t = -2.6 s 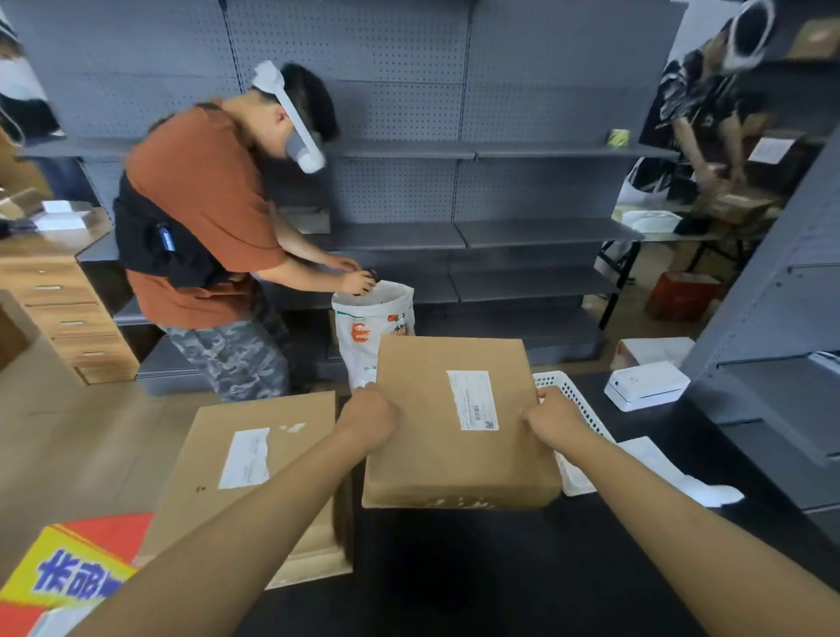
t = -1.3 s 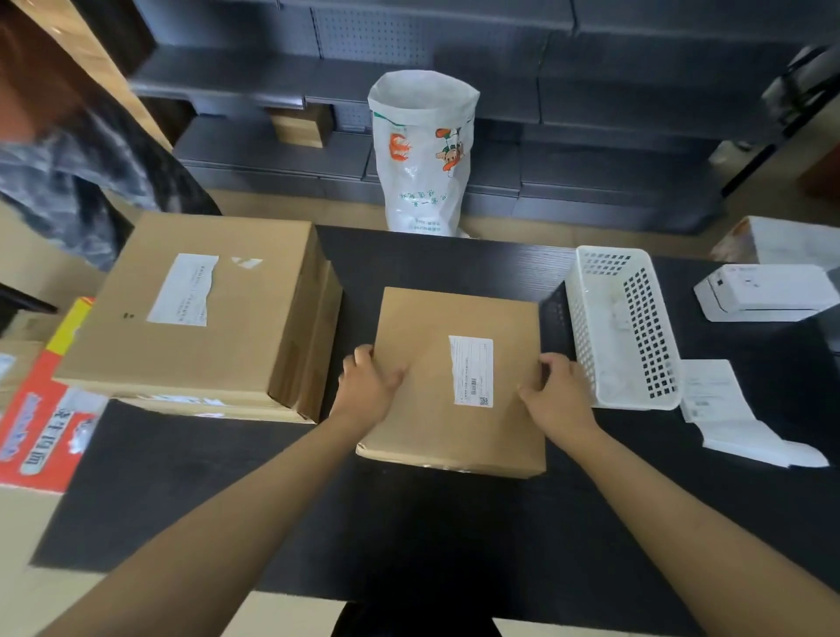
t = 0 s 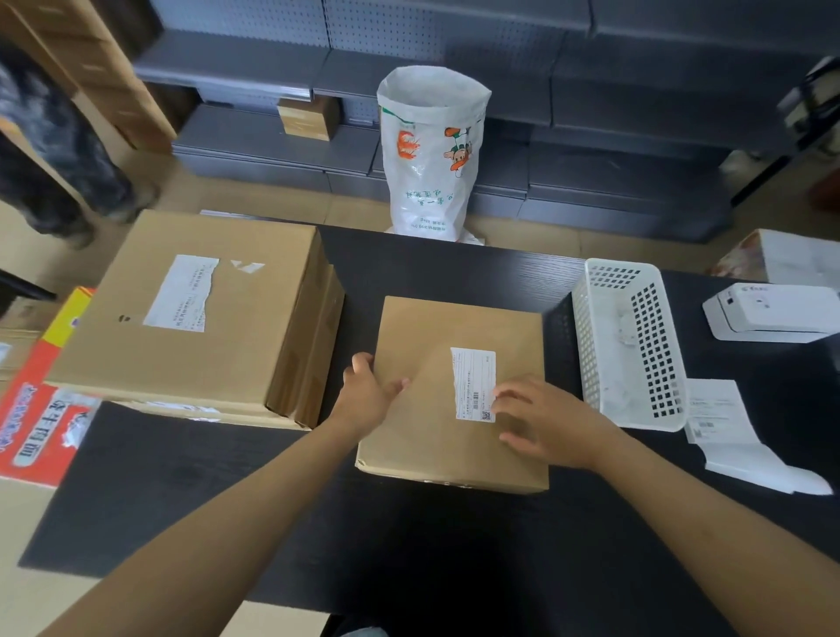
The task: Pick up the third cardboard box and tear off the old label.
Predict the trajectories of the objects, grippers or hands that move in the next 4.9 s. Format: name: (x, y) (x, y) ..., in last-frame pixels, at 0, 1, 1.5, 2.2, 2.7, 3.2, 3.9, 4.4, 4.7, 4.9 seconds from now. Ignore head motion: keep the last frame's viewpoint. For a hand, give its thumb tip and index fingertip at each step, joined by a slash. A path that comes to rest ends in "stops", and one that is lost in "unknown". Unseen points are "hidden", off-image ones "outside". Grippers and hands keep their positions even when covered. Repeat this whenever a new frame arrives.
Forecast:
narrow torn white shipping label: (474, 385) (474, 385) (472, 382) (473, 371) (483, 331) (498, 308) (630, 344) hidden hidden hidden
left hand: (405, 374)/(373, 355) (406, 375)/(373, 356) (405, 376)/(373, 356) (418, 381)/(376, 350) (418, 381)/(378, 352) (420, 379)/(379, 353) (420, 379)/(375, 350) (422, 378)/(376, 349) (423, 380)/(378, 336) (416, 374)/(388, 333)
right hand: (501, 436)/(495, 414) (498, 419)/(504, 419) (493, 399)/(498, 407) (490, 381)/(493, 392) (509, 317)/(505, 320) (537, 295)/(530, 299) (650, 357)/(642, 351) (620, 391)/(622, 407) (617, 373)/(625, 380) (595, 356)/(598, 362)

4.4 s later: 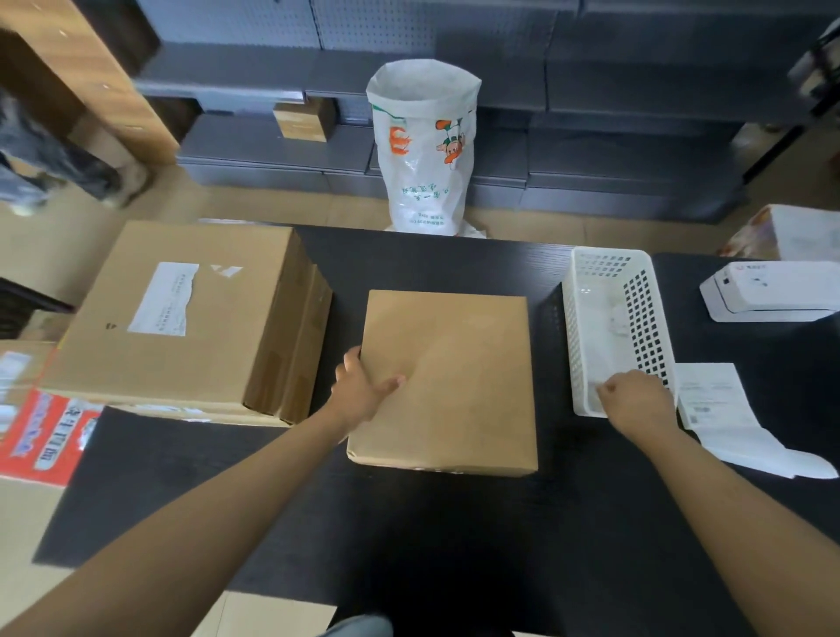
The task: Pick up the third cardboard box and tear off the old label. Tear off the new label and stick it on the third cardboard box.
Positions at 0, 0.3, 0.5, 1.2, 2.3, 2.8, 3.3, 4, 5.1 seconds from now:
square white shipping label: (711, 394) (711, 394) (711, 394) (711, 394) (711, 394) (711, 394) (715, 393) (712, 381) (729, 382)
white label backing paper strip: (739, 439) (739, 439) (739, 439) (739, 439) (739, 439) (739, 439) (750, 450) (756, 450) (761, 443)
left hand: (404, 373)/(360, 345) (405, 374)/(360, 333) (397, 369)/(369, 330) (429, 324)/(418, 293) (783, 414)/(753, 391) (762, 411)/(742, 394) (754, 426)/(734, 406) (782, 395)/(760, 391) (805, 403)/(773, 400)
right hand: (608, 378)/(612, 394) (602, 360)/(612, 367) (575, 344)/(580, 350) (552, 340)/(563, 312) outside outside/(822, 409) (773, 430)/(787, 438) (772, 421)/(749, 412) (789, 422)/(777, 409)

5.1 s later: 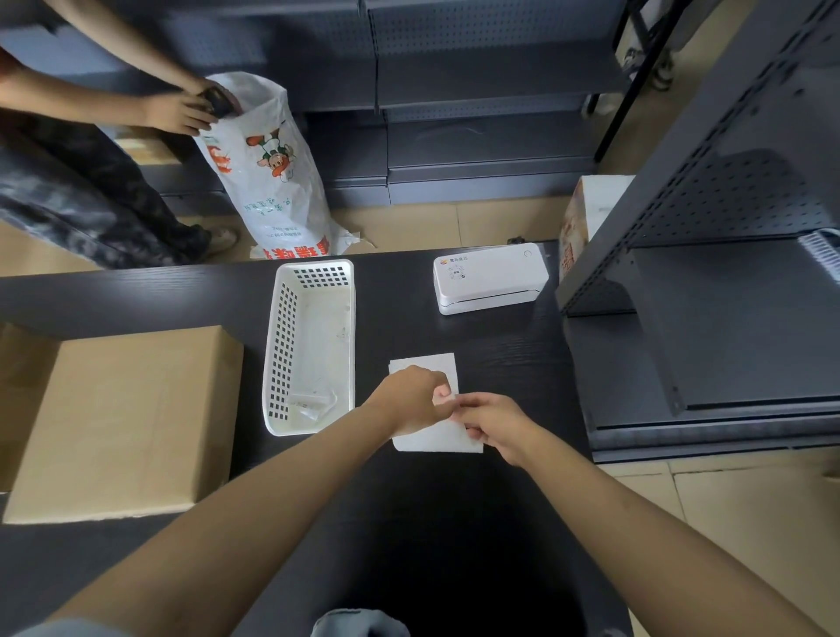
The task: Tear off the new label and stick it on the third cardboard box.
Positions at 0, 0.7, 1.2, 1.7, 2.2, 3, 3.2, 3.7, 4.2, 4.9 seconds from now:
square white shipping label: (427, 377) (410, 369) (364, 278) (347, 296) (195, 356) (148, 404) (156, 410) (156, 410) (153, 413) (166, 410)
white label backing paper strip: (444, 433) (443, 409) (437, 421) (430, 407) stops
left hand: (454, 394)/(446, 392) (388, 330)/(387, 334) (363, 293)/(365, 295) (356, 333)/(362, 326) (110, 382)/(97, 365) (75, 396)/(72, 406) (91, 404)/(80, 419) (105, 429)/(113, 387) (84, 425)/(82, 384) (61, 420)/(37, 396)
right hand: (451, 413)/(447, 401) (474, 427)/(472, 416) (480, 425)/(475, 400) (356, 296)/(359, 322) (190, 360)/(190, 359) (133, 389)/(146, 405) (148, 393)/(170, 401) (127, 423)/(134, 373) (139, 418)/(155, 374) (154, 416)/(225, 382)

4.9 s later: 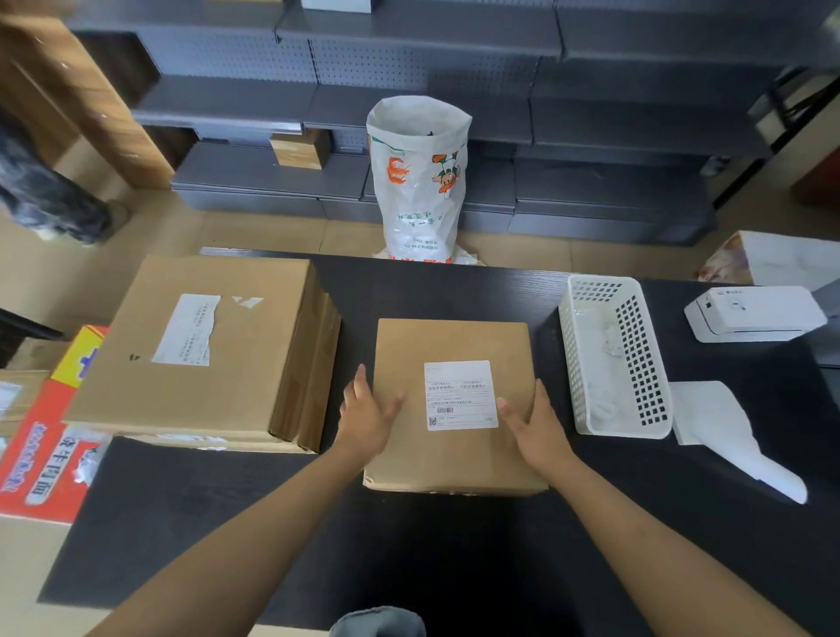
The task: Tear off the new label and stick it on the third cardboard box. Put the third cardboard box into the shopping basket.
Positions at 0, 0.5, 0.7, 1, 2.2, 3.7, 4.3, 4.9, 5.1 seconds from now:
flat brown cardboard box: (454, 403) (459, 393) (478, 347) (541, 314) outside outside outside outside outside
square white shipping label: (461, 395) (465, 380) (486, 332) (556, 294) outside outside outside outside outside
left hand: (403, 390)/(360, 364) (409, 376)/(375, 367) (423, 322)/(387, 314) (484, 271)/(450, 271) outside outside outside outside outside
right hand: (499, 399)/(540, 376) (497, 395)/(541, 367) (523, 349)/(559, 324) (603, 320)/(639, 296) outside outside outside outside outside

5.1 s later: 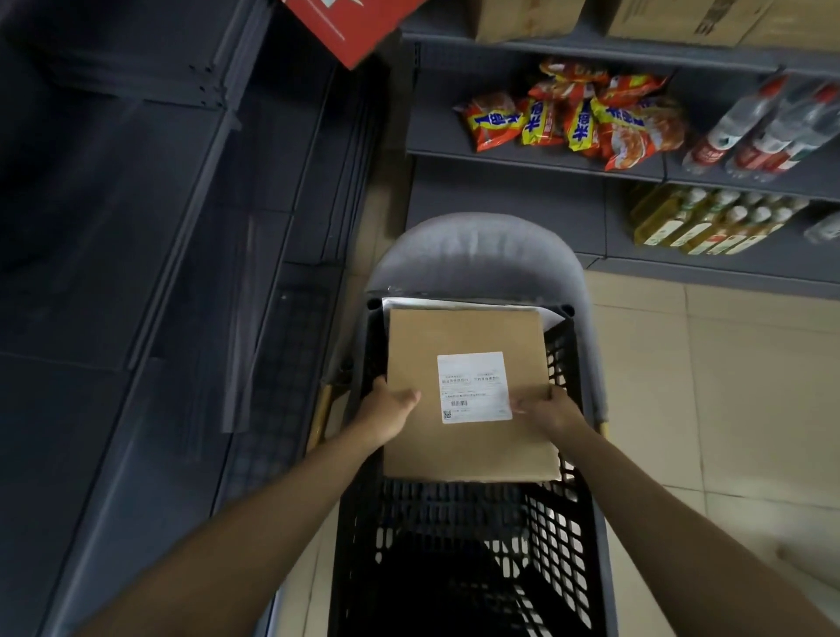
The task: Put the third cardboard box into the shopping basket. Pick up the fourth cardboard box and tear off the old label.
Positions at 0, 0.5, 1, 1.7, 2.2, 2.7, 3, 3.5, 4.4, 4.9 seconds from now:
left hand: (417, 386)/(394, 380) (413, 388)/(393, 370) (387, 369)/(369, 332) unknown
right hand: (510, 401)/(540, 389) (516, 399)/(551, 379) (566, 392)/(553, 348) outside unknown

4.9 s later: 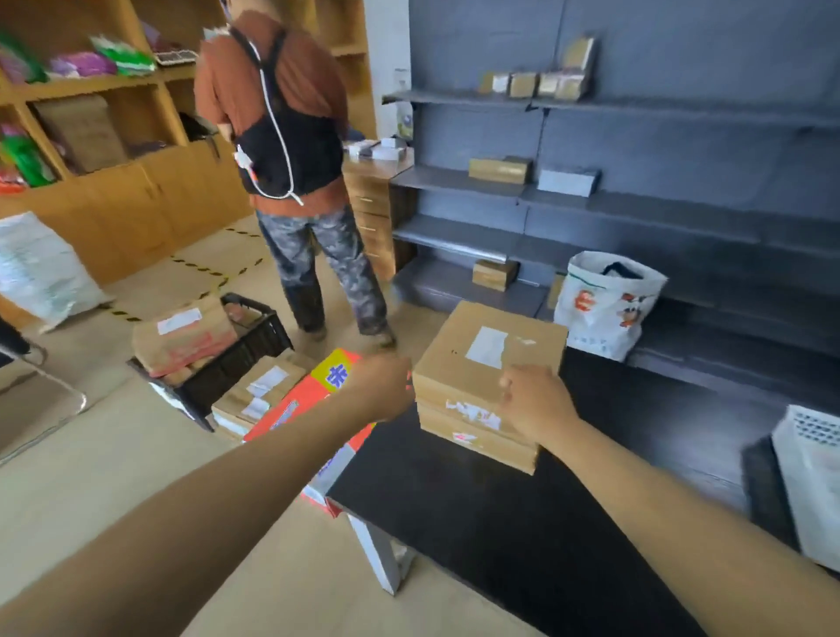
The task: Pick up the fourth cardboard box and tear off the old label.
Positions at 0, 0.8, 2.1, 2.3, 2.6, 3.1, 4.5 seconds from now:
brown cardboard box with torn label and label scraps: (493, 359) (492, 362) (655, 390) (698, 418) (702, 456) (685, 478) (686, 475)
left hand: (410, 380)/(404, 370) (442, 337)/(434, 336) (596, 349)/(580, 346) (629, 376)/(614, 375) (637, 413)/(622, 409) (634, 441)/(610, 428) (652, 441)/(616, 424)
right hand: (509, 386)/(504, 382) (547, 361)/(568, 370) (738, 407)/(741, 417) (794, 431)/(795, 441) (795, 472)/(792, 482) (763, 499)/(777, 502) (695, 434)/(695, 435)

